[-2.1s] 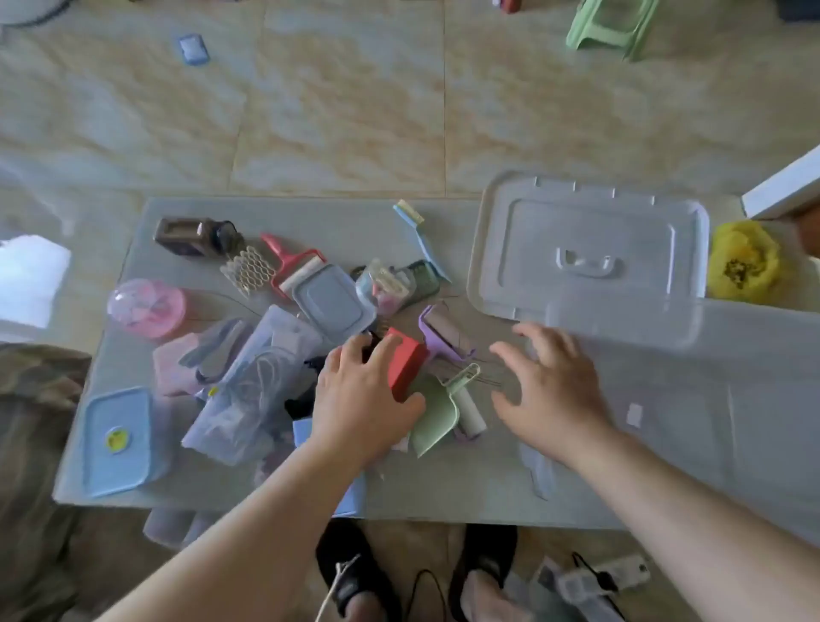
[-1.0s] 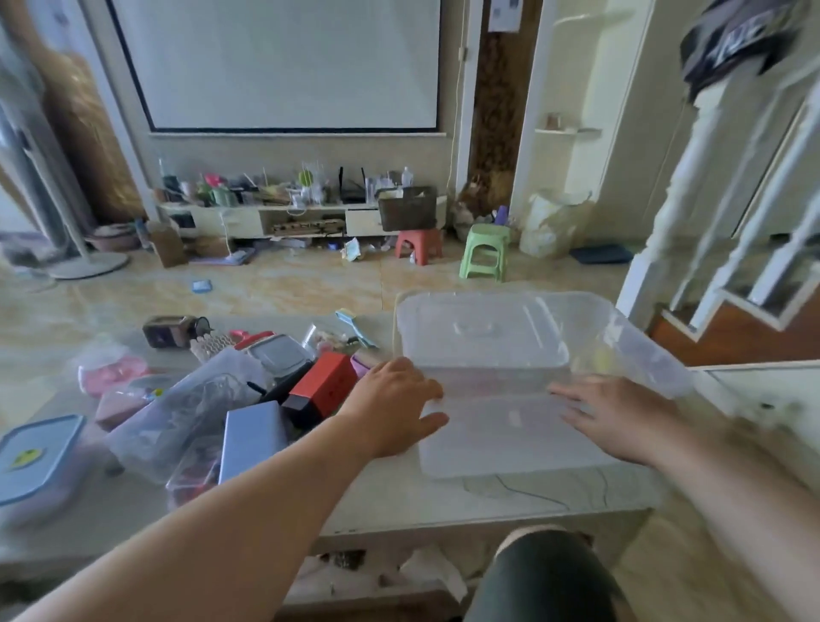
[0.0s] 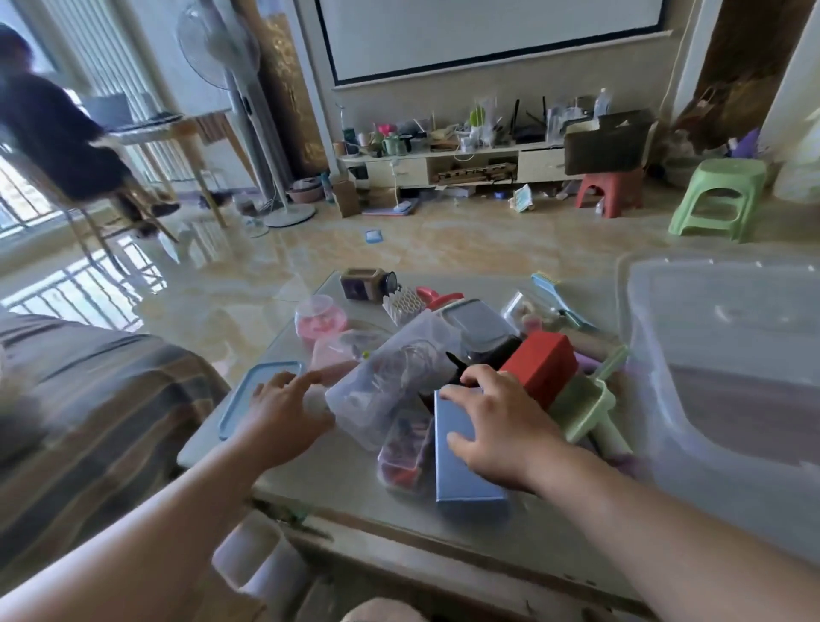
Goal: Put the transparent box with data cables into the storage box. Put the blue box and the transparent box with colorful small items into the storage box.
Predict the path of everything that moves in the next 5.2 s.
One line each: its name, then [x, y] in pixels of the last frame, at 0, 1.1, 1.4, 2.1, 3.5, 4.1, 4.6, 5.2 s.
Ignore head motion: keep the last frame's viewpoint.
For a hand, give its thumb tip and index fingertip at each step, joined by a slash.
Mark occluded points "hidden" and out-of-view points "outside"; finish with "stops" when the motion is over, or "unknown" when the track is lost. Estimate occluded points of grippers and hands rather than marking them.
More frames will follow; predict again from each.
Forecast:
transparent box with data cables: [395, 376] outside outside [763, 472] hidden hidden [818, 477] [818, 477]
blue box: [461, 451] [461, 451] [461, 451] [461, 451] [474, 443] [758, 290] [708, 378] [722, 414]
small clear box of colorful items: [405, 449] [405, 449] hidden hidden [417, 452] [418, 423] [762, 263] [781, 335]
left hand: [337, 413]/[325, 376] [662, 313]/[722, 198] outside [721, 489]/[709, 420] [425, 433]/[406, 398] [433, 465]/[404, 372] [765, 312]/[772, 174] [759, 365]/[797, 264]
right hand: [447, 431]/[440, 389] outside outside outside/[744, 412] [460, 511]/[483, 430] outside [814, 411]/[734, 348] outside/[787, 311]

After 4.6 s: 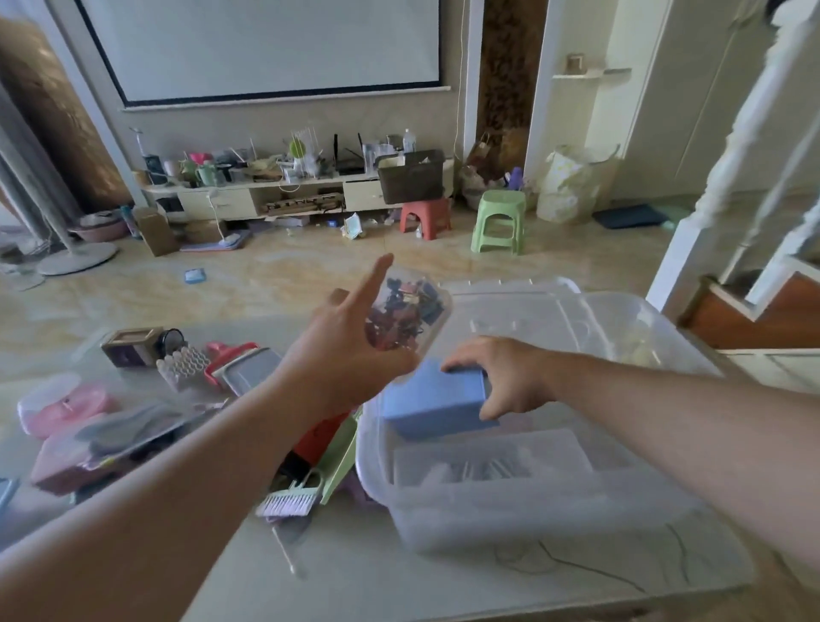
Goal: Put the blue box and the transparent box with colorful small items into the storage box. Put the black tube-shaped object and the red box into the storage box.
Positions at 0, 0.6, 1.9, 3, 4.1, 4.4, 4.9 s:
blue box: [433, 399] [456, 418] stops
small clear box of colorful items: [406, 314] [469, 356] [522, 424] stops
black tube: [245, 440] [245, 440] [245, 440] [213, 445] [486, 335] [487, 348] [494, 361]
red box with black end: [314, 445] [314, 445] [314, 445] [247, 427] [497, 389] [509, 388] [523, 390]
left hand: [411, 356]/[393, 244] [453, 385]/[463, 300] [436, 341]/[459, 333] [203, 481]/[192, 479] [466, 356]/[447, 356] [464, 363]/[447, 355] [461, 370]/[452, 356]
right hand: [490, 416]/[446, 371] [509, 349]/[477, 333] [475, 367]/[460, 345] [268, 441]/[214, 421] [521, 391]/[510, 375] [537, 410]/[508, 399] [525, 381]/[510, 356]

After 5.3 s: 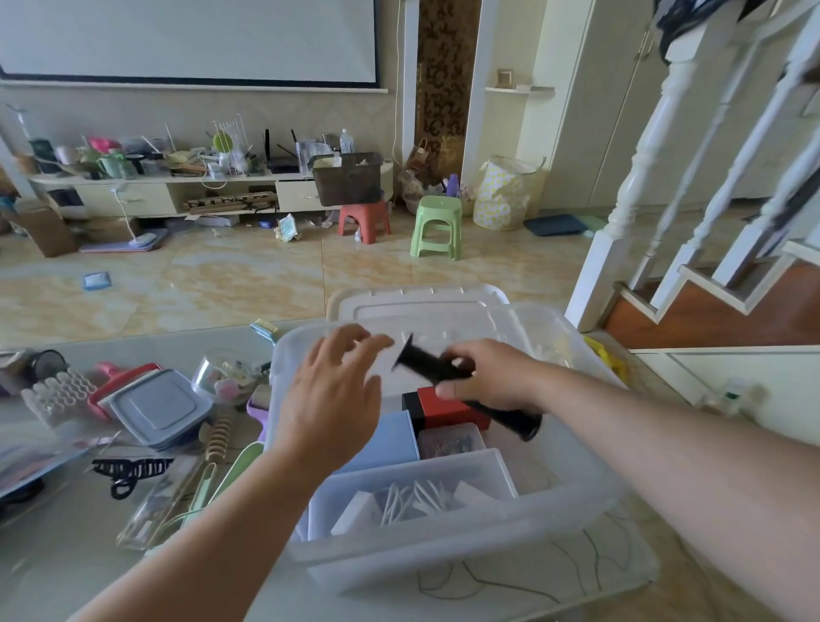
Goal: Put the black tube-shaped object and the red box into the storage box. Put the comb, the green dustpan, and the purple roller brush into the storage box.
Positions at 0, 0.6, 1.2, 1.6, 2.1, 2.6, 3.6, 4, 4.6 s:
black tube: [468, 389] [319, 375] [315, 384] [381, 400] stops
small green comb brush with white bristles: [196, 500] [196, 500] [196, 500] [196, 500] [191, 494] [103, 534] [442, 461] stops
slim translucent beige case: [159, 500] [159, 500] [159, 500] [159, 500] [172, 482] [104, 512] [393, 443] [388, 513] hidden
left hand: [370, 380]/[383, 340] [295, 395]/[297, 316] [275, 374]/[289, 341] [72, 544]/[103, 497] [151, 532]/[167, 490] [54, 530]/[81, 519] [345, 440]/[361, 423] [337, 490]/[353, 491] [208, 417]/[225, 392]
right hand: [437, 391]/[437, 369] [314, 402]/[316, 389] [328, 385]/[337, 374] [83, 502]/[70, 481] [177, 568]/[183, 529] [98, 548]/[105, 522] [458, 461]/[459, 465] [463, 450]/[457, 436] [314, 425]/[297, 401]

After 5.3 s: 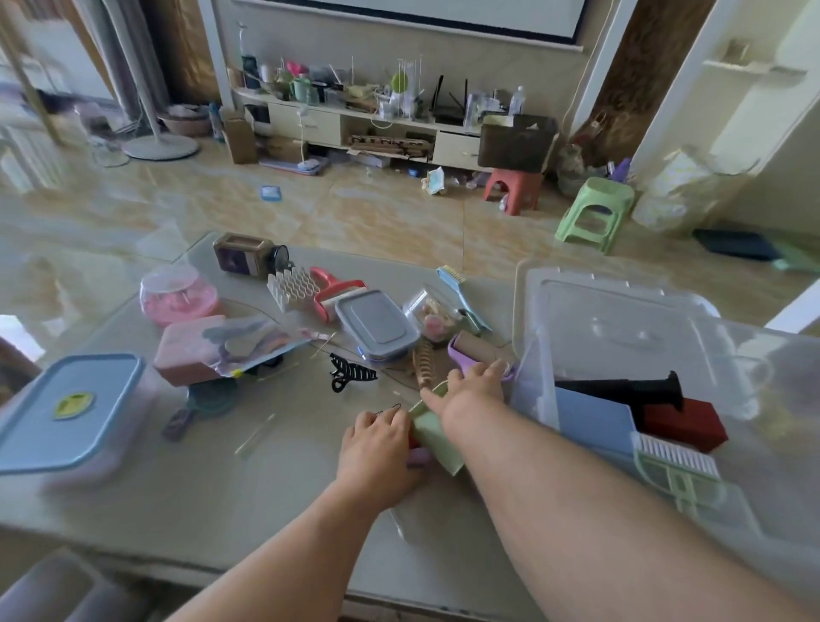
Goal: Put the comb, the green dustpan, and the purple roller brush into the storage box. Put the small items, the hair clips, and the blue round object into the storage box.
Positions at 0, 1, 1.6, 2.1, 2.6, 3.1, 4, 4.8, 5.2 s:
green dustpan: [438, 433] [685, 478] [760, 514] [682, 502] [644, 468] stops
purple lint roller with white roll: [418, 455] [536, 303] outside [819, 525] [775, 469] [796, 474] stops
gray-blue teardrop puff: hidden [432, 530] hidden hidden hidden hidden hidden [376, 508] [367, 518]
left hand: [427, 459]/[404, 435] [470, 363]/[456, 383] outside [714, 501]/[686, 489] [736, 441]/[748, 414] [741, 438]/[731, 408] [543, 336]/[577, 314] [372, 539]/[382, 471] [374, 554]/[364, 484]
right hand: [453, 433]/[426, 385] [710, 529]/[674, 422] outside/[812, 392] outside [812, 431]/[776, 420] [738, 444]/[731, 438] [613, 362]/[590, 364] [395, 430]/[379, 408] [377, 554]/[392, 538]

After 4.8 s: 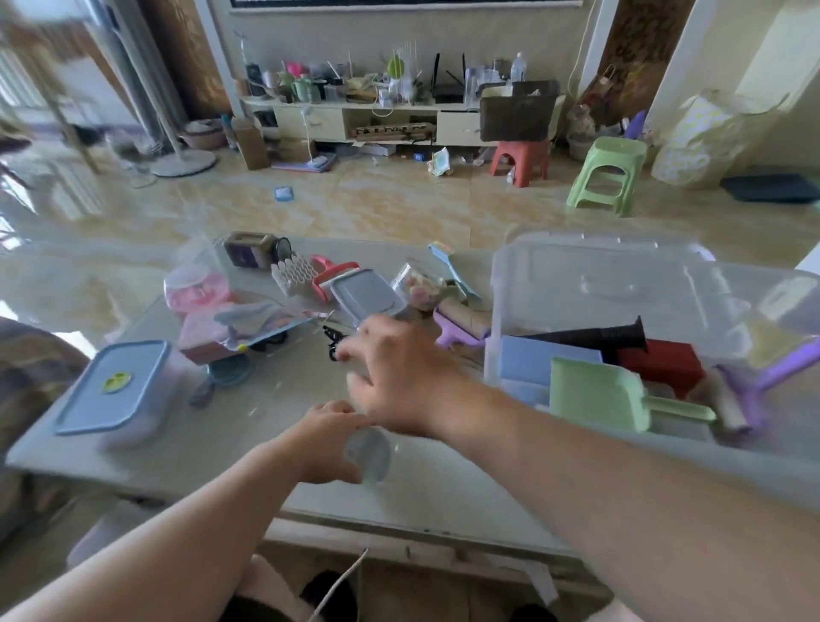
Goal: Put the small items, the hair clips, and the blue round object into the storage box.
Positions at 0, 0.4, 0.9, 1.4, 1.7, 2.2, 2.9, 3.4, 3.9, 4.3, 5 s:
gray-blue teardrop puff: [369, 454] [363, 463] [369, 445] [599, 326] [605, 407] stops
cotton swab: hidden hidden [361, 455] [464, 439] [526, 430] [627, 415] stops
thin black hairpins: [379, 375] [379, 375] [379, 375] [379, 375] [379, 375] [379, 375] [379, 375] [379, 375] [370, 379] [340, 420] [340, 423]
pair of cotton swabs: hidden [267, 399] [267, 399] [267, 399] [267, 399] [267, 399] [267, 399] [272, 400] [277, 401] [281, 403] [304, 367]
left hand: [362, 476]/[373, 423] [365, 489]/[358, 434] [354, 461]/[360, 444] [576, 313]/[597, 271] [531, 339]/[584, 314] [525, 329]/[570, 309] [477, 321]/[479, 298] [270, 404]/[250, 388] [294, 373]/[279, 354] [273, 410]/[259, 411] [281, 379]/[281, 374]
right hand: [355, 373]/[344, 357] [368, 489]/[382, 477] [366, 470]/[367, 446] [637, 348]/[625, 331] [605, 356]/[578, 366] [599, 352]/[596, 356] [506, 293]/[494, 263] [388, 386]/[381, 370] [386, 376]/[383, 368] [368, 409]/[358, 398] [365, 450]/[354, 433]

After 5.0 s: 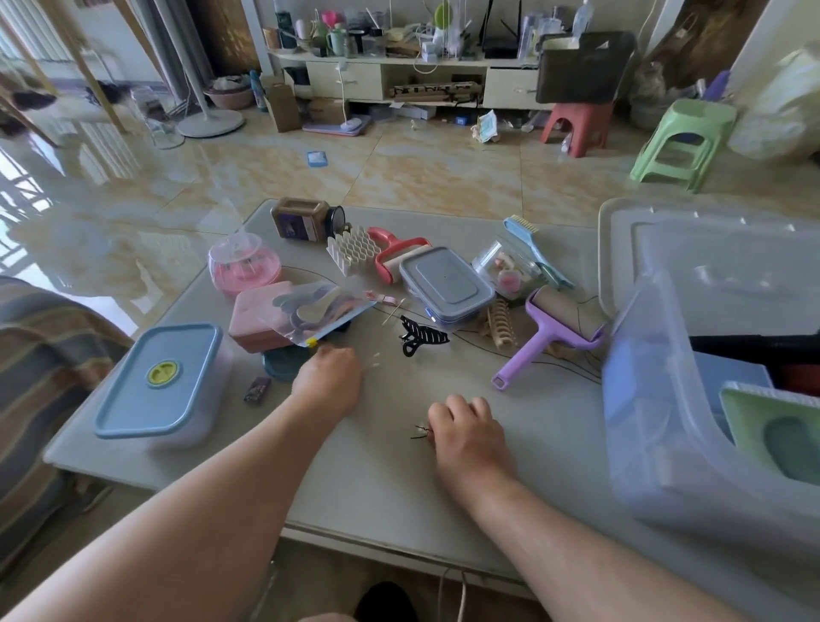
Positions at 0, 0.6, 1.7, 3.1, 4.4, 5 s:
thin black hairpins: [420, 432] [447, 477] hidden hidden hidden hidden
pair of cotton swabs: [372, 362] [433, 405] hidden hidden hidden hidden
black claw hair clip: [423, 335] [423, 335] [423, 335] [434, 334] [436, 430] [456, 441]
blue round puff: [284, 362] [284, 362] [284, 362] [284, 362] [385, 429] [396, 460]
left hand: [346, 375]/[344, 368] [394, 413]/[396, 425] [688, 343]/[673, 344] [425, 349]/[425, 310] [423, 480]/[414, 419] [405, 492]/[384, 463]
right hand: [450, 466]/[440, 447] [487, 489]/[464, 482] [726, 320]/[702, 325] [452, 406]/[451, 367] [444, 440]/[451, 422] [463, 474]/[492, 437]

